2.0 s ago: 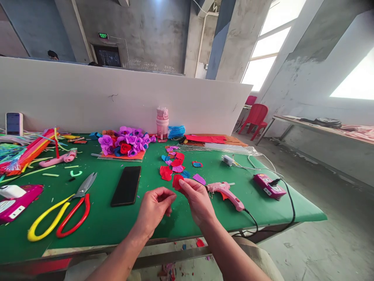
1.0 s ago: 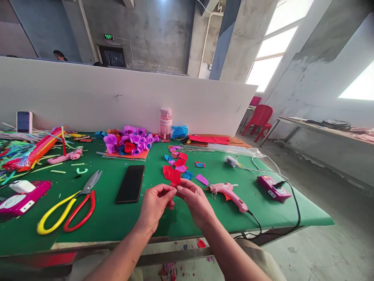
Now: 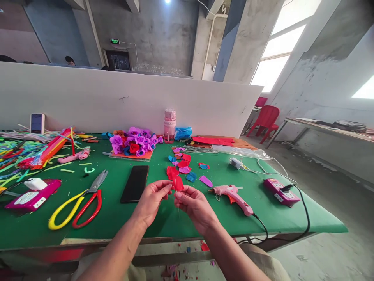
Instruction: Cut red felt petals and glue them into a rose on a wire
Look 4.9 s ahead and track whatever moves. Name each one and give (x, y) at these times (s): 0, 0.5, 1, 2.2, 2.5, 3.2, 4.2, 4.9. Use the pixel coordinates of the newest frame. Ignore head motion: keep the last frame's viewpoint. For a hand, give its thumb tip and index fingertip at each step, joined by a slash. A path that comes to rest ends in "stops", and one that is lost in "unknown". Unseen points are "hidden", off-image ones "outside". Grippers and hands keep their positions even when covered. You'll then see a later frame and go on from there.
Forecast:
red felt petal: (178, 184) (172, 189) (168, 197) (176, 188) (177, 188) (175, 187) (177, 186) (177, 185)
thin wire stem: (178, 208) (176, 215) (177, 223) (179, 217) (179, 217) (175, 199) hidden (177, 194)
left hand: (174, 186)/(176, 184) (171, 187)/(174, 186) (169, 187)/(167, 194) (173, 188)/(175, 187) (174, 187)/(175, 188) (172, 185)/(169, 191) (177, 191)/(175, 192) (174, 189)/(174, 186)
right hand: (177, 194)/(177, 191) (172, 200)/(173, 197) (169, 208)/(169, 203) (176, 199)/(175, 195) (176, 199)/(174, 193) (172, 196)/(175, 196) (176, 193)/(179, 196) (178, 192)/(179, 196)

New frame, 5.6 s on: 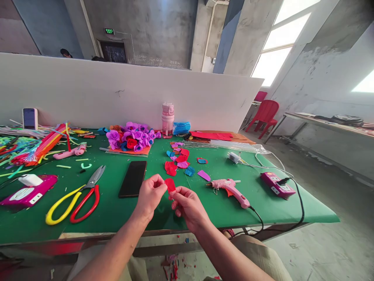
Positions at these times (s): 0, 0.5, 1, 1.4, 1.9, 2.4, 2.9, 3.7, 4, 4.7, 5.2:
left hand: (168, 186)/(163, 190) (172, 183)/(172, 184) (172, 182)/(169, 186) (173, 185)/(171, 188) (174, 184)/(171, 189) (175, 185)/(172, 188) (175, 184)/(169, 190) (175, 186)/(174, 190) (171, 182)/(170, 185) stops

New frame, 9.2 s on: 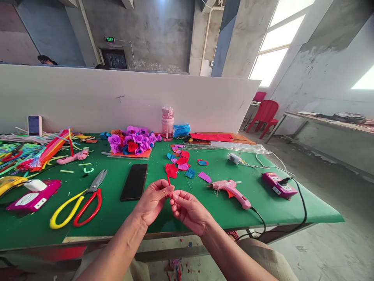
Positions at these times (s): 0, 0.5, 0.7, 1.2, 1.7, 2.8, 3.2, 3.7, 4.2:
red felt petal: (169, 180) (174, 178) (174, 182) (168, 181) (172, 186) (189, 210) stops
thin wire stem: (172, 194) (176, 188) (175, 192) (171, 193) (176, 199) (193, 226) (197, 227) (196, 229) (196, 225)
left hand: (175, 187)/(168, 192) (173, 187)/(174, 181) (174, 185)/(177, 189) (174, 187)/(168, 190) (182, 200)/(175, 188) (195, 222)/(190, 215) (195, 221)/(192, 221) (197, 223)/(191, 220) (192, 220)/(189, 220)
right hand: (174, 195)/(173, 199) (177, 191)/(175, 192) (176, 192)/(174, 194) (174, 195)/(173, 199) (176, 199)/(176, 198) (196, 232)/(190, 224) (199, 231)/(195, 225) (199, 237)/(195, 229) (198, 232)/(194, 226)

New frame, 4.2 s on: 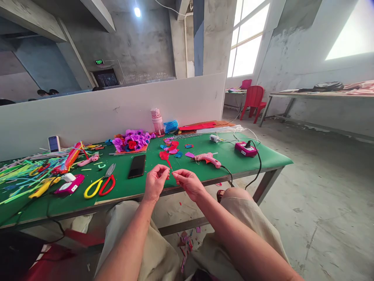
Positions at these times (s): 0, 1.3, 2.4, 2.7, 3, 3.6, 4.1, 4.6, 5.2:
red felt petal: (170, 165) (168, 166) (169, 166) (166, 168) (167, 169) (168, 167) (169, 166) (170, 165) (161, 164)
thin wire stem: (174, 173) (173, 174) (173, 174) (173, 174) (174, 173) (173, 174) (173, 175) (173, 176) (163, 175)
right hand: (174, 175)/(173, 175) (173, 175)/(173, 176) (173, 174)/(173, 176) (173, 176)/(173, 177) (174, 174)/(174, 176) (174, 175)/(173, 177) (175, 177)/(174, 177) (175, 177)/(173, 179) (258, 237)/(256, 235)

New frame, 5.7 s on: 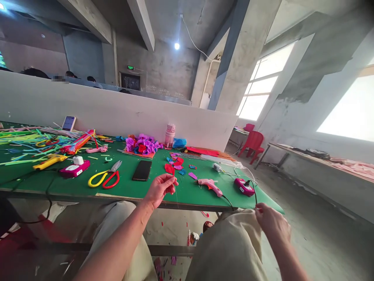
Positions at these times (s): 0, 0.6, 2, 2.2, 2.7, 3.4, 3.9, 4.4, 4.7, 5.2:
red felt petal: (174, 174) (182, 175) (187, 178) (188, 179) (185, 176) (187, 178) (183, 180) (183, 180) (190, 177) (190, 176)
thin wire stem: (176, 196) (179, 195) (182, 198) (180, 200) (182, 196) (183, 196) (182, 193) (183, 194) (187, 201) (187, 197)
left hand: (176, 177)/(175, 180) (184, 183)/(183, 186) (189, 188)/(184, 190) (189, 190)/(184, 191) (187, 187)/(183, 189) (189, 188)/(186, 191) (183, 185)/(183, 185) (181, 186)/(180, 186) (176, 188)/(176, 190) (190, 189)/(188, 193)
right hand: (253, 205)/(252, 206) (185, 184)/(180, 182) (189, 180)/(185, 183) (187, 182)/(186, 185) (188, 181)/(183, 182) (187, 184)/(185, 184) (182, 185)/(181, 185) (183, 185)/(182, 186) (190, 182)/(187, 182) (190, 181)/(187, 180)

